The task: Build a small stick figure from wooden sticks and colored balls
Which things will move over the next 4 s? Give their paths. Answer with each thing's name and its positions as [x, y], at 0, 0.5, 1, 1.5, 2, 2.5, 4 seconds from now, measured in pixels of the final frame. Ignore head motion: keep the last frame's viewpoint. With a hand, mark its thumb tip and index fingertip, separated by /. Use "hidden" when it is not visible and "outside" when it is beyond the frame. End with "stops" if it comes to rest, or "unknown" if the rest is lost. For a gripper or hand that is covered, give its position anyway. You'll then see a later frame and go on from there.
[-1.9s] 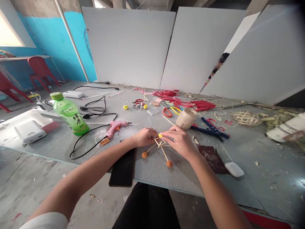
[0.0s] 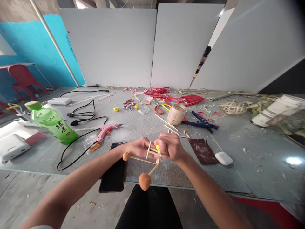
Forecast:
left hand: [158, 163]/[160, 162] [156, 162]/[158, 161] [155, 157]/[155, 158] [153, 154]/[154, 155] [155, 153]/[155, 154] [152, 159]/[154, 159] [154, 153]/[154, 153]
right hand: [159, 141]/[158, 150] [159, 140]/[154, 150] [153, 139]/[154, 142] [154, 147]/[152, 144] [155, 143]/[151, 140] [156, 155]/[150, 146] [154, 145]/[150, 139]

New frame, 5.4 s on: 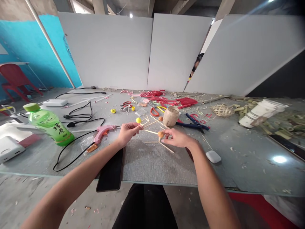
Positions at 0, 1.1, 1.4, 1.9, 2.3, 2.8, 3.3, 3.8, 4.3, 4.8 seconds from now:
left hand: [143, 126]/[141, 129] [144, 128]/[143, 130] [143, 129]/[142, 130] [143, 129]/[142, 130] [145, 130]/[143, 132] [144, 132]/[144, 132] [145, 133]/[144, 133] stops
right hand: [160, 139]/[157, 137] [149, 135]/[148, 137] stops

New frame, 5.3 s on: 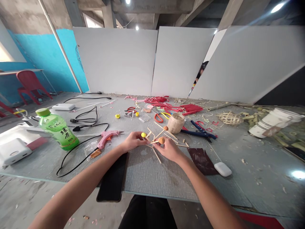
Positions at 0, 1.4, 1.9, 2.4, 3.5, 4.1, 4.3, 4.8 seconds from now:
left hand: [150, 142]/[149, 142] [147, 133]/[145, 133] stops

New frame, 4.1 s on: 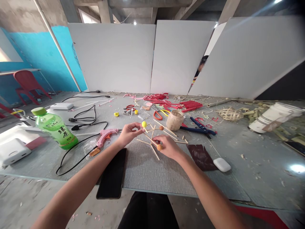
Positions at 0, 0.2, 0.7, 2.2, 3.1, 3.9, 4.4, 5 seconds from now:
left hand: [146, 130]/[144, 129] [146, 130]/[144, 129] [145, 130]/[143, 129] [146, 135]/[144, 133] [146, 135]/[144, 133] [146, 135]/[144, 133] [147, 137]/[145, 134] [147, 137]/[146, 136]

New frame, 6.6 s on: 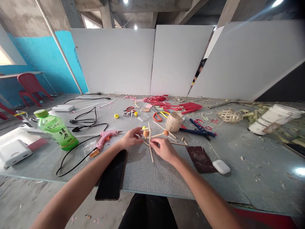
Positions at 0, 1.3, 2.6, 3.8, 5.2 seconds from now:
wooden stick figure with yellow and orange balls: [150, 135] [153, 131] [155, 130] [159, 132] [156, 114]
left hand: [144, 141]/[144, 129] [145, 139]/[146, 132] [149, 143]/[150, 140] [146, 140]/[147, 141] [146, 139]/[147, 141]
right hand: [150, 142]/[150, 146] [153, 139]/[152, 142] [152, 138]/[151, 141] [155, 139]/[153, 140] [160, 111]/[160, 109]

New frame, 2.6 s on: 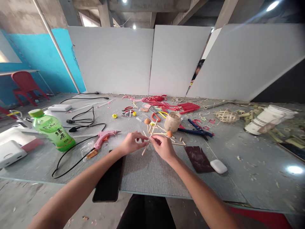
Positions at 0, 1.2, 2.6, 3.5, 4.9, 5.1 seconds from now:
wooden stick figure with yellow and orange balls: [154, 130] [157, 133] [155, 114] [142, 119] stops
left hand: [148, 143]/[149, 140] [145, 141]/[145, 142] [145, 140]/[146, 141] [146, 137]/[145, 140] stops
right hand: [151, 138]/[150, 141] [153, 139]/[152, 140] [159, 111]/[159, 109] [145, 116]/[148, 115] stops

